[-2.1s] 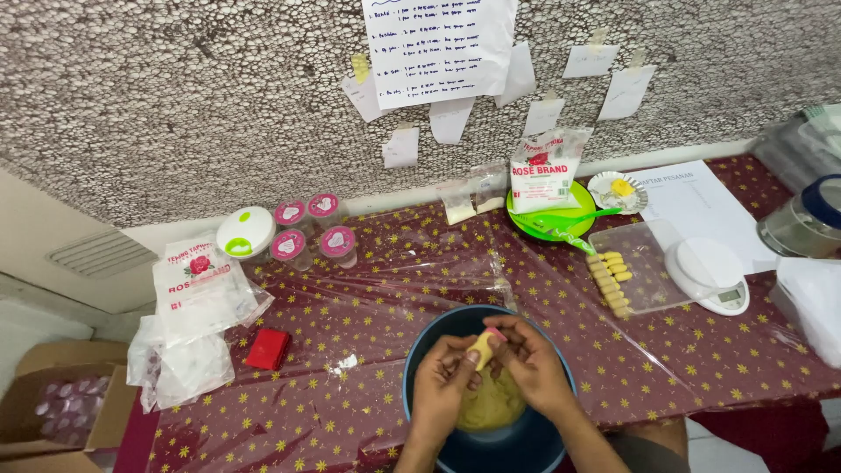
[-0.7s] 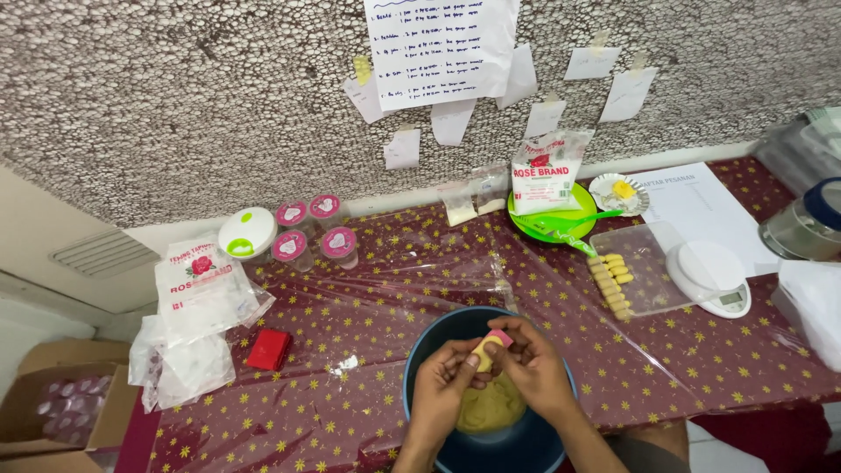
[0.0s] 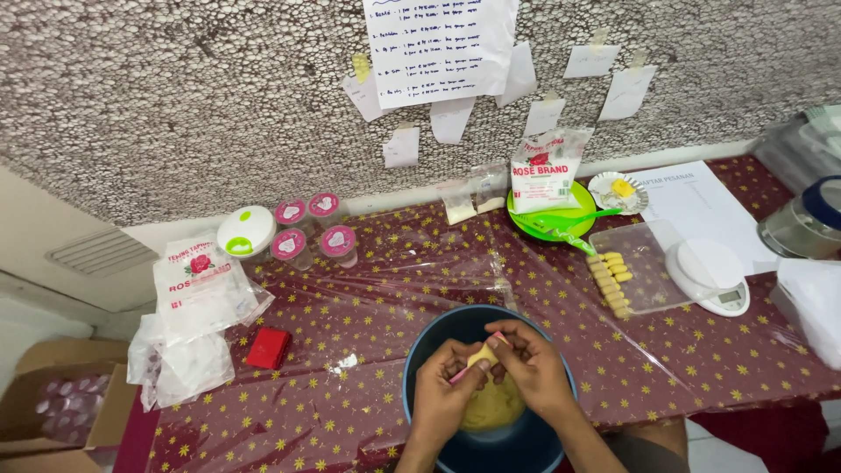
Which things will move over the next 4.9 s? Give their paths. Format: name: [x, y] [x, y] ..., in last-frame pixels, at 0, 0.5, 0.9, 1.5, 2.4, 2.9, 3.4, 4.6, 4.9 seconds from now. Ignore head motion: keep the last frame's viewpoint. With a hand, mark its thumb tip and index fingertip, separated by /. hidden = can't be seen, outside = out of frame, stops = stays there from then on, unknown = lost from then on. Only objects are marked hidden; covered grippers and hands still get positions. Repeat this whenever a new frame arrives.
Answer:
small pink ridged dough mold: [478, 357] [486, 345] [489, 347] [483, 337] [485, 342] [483, 346] stops
left hand: [487, 362]/[482, 360] [478, 355]/[479, 353] [484, 357]/[486, 353] [477, 356]/[476, 339] [479, 356]/[486, 340] [481, 357]/[485, 348] [468, 351]/[470, 345] [485, 362]/[475, 363] [484, 359]/[476, 355]
right hand: [490, 341]/[486, 334] [485, 345]/[478, 333] [484, 346]/[485, 344] [485, 357]/[481, 319] [488, 349]/[487, 328] [488, 348]/[481, 329] [486, 352]/[481, 322] stops

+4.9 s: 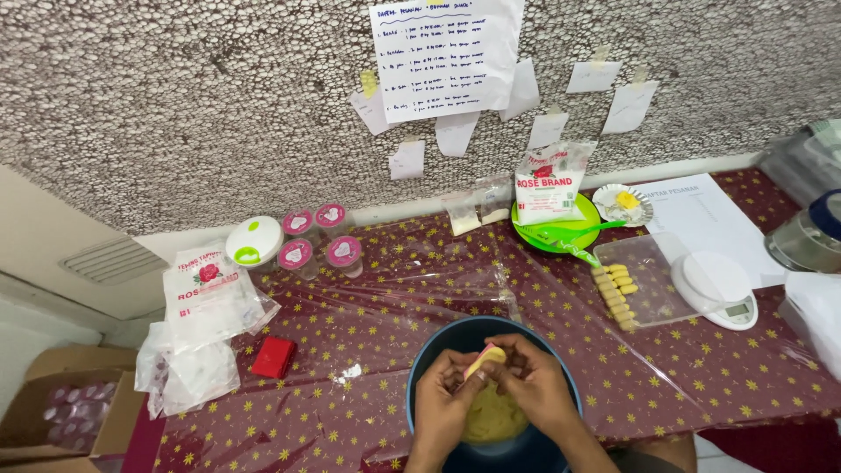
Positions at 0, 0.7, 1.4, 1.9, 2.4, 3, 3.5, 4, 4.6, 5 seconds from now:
small pink ridged dough mold: [482, 355] [490, 352] [486, 355] [483, 359] [481, 363] [480, 364] [478, 369] [486, 371] [463, 362] [475, 362]
small piece of yellow dough: [488, 359] [492, 359] [491, 361] [486, 363] [489, 364] [483, 364] [489, 366] [491, 373] [467, 360] [487, 370]
left hand: [488, 371]/[480, 366] [493, 372]/[491, 356] [488, 367]/[491, 365] [480, 364]/[485, 360] [485, 367]/[489, 368] [477, 363]/[482, 354] [488, 366]/[489, 352] [489, 370]/[491, 368] [460, 355]/[464, 335] [482, 367]/[488, 345]
right hand: [485, 363]/[484, 348] [490, 357]/[487, 345] [494, 356]/[490, 348] [497, 349]/[487, 350] [487, 354]/[488, 362] [489, 359]/[490, 367] [488, 356]/[487, 360] [492, 353]/[492, 366] [481, 371]/[475, 374] [493, 350]/[503, 376]

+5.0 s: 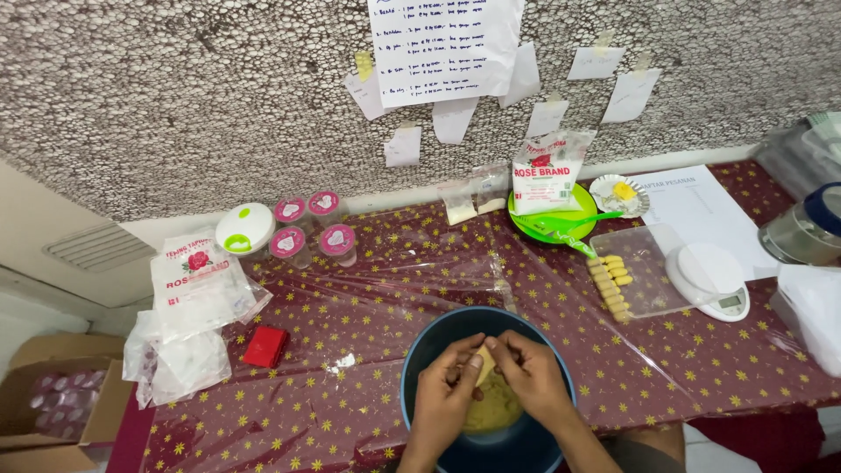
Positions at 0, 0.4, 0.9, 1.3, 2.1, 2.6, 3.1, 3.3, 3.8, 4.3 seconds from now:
small pink ridged dough mold: [471, 353] [482, 353] [466, 357] [473, 354] [474, 356] [483, 352] [486, 351] [487, 354] stops
small piece of yellow dough: [484, 361] [486, 355] [473, 344] [479, 342] [478, 347] [487, 344] [491, 346] [491, 350] stops
left hand: [479, 359]/[484, 337] [480, 357]/[491, 343] [460, 345]/[470, 338] [466, 351]/[480, 339] [458, 350]/[478, 330] [475, 372]/[484, 328] [475, 369]/[489, 345] [471, 373]/[486, 351] [469, 377]/[486, 353] [475, 379]/[491, 353]
right hand: [489, 342]/[499, 368] [495, 336]/[493, 355] [490, 344]/[493, 331] [473, 364]/[488, 329] [476, 357]/[485, 332] [474, 364]/[486, 323] [476, 360]/[489, 328] [478, 359]/[491, 332] [488, 348]/[492, 333] [501, 335]/[493, 338]

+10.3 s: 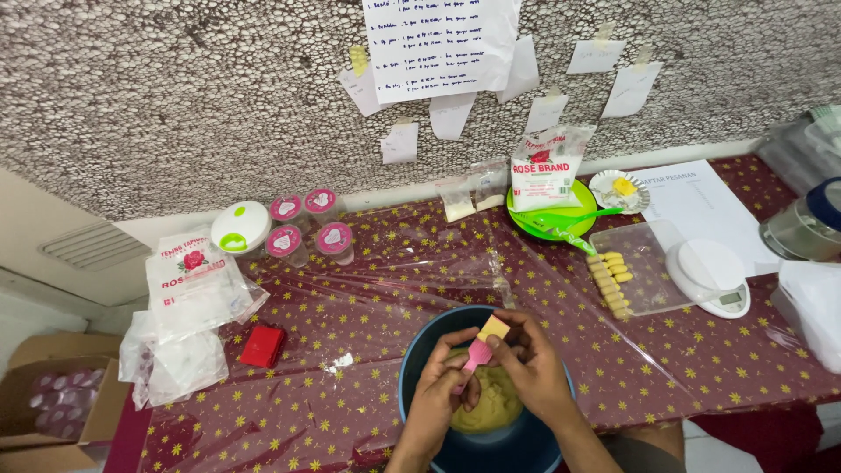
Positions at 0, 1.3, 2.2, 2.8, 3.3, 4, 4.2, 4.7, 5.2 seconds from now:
small pink ridged dough mold: [482, 348] [494, 358] [495, 360] [493, 358] [483, 352] [485, 355] [487, 361] [488, 361] [476, 353]
small piece of yellow dough: [494, 330] [513, 340] [506, 354] [508, 349] [494, 335] [493, 341] [497, 352] [500, 352] [484, 337]
left hand: [469, 371]/[478, 334] [477, 369]/[495, 342] [472, 381]/[499, 345] [470, 379]/[492, 341] [465, 373]/[481, 325] [477, 365]/[483, 329] [475, 375]/[490, 333] [475, 374]/[495, 337] [466, 364]/[478, 328]
right hand: [490, 341]/[494, 316] [498, 335]/[499, 316] [503, 331]/[500, 318] [511, 327]/[501, 318] [499, 346]/[494, 325] [506, 340]/[495, 333] [496, 340]/[501, 339] [501, 334]/[499, 341] [496, 343]/[488, 330]

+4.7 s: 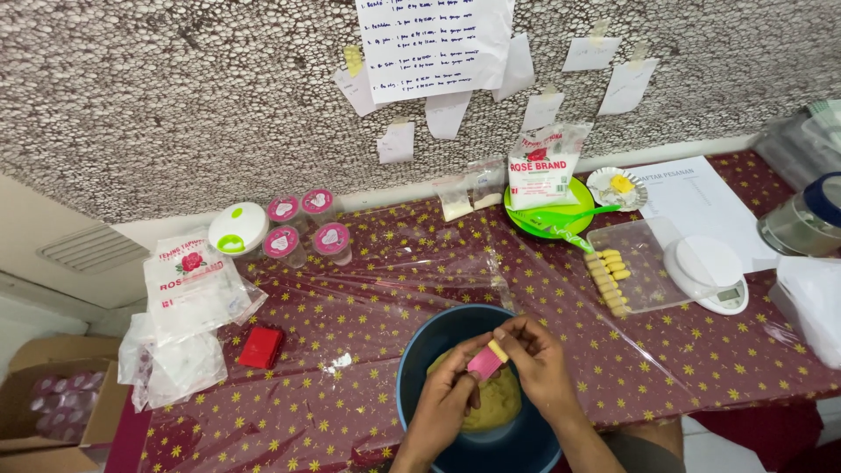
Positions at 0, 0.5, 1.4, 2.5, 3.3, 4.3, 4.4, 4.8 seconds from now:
small pink ridged dough mold: [486, 360] [474, 352] [479, 356] [480, 358] [473, 356] [477, 350] stops
small piece of yellow dough: [498, 351] [481, 337] [487, 341] [487, 341] [481, 336] [487, 333] [485, 333] [499, 325]
left hand: [473, 374]/[492, 336] [464, 364]/[475, 327] [469, 369]/[481, 330] [472, 375]/[483, 329] [469, 369]/[469, 320] [471, 364]/[485, 337] [469, 364]/[483, 336] [463, 364]/[472, 337]
right hand: [498, 333]/[497, 340] [494, 342]/[486, 329] [493, 334]/[488, 337] [496, 335]/[488, 336] [481, 347]/[482, 325] [496, 340]/[485, 320] [495, 343]/[483, 319] [503, 333]/[498, 312]

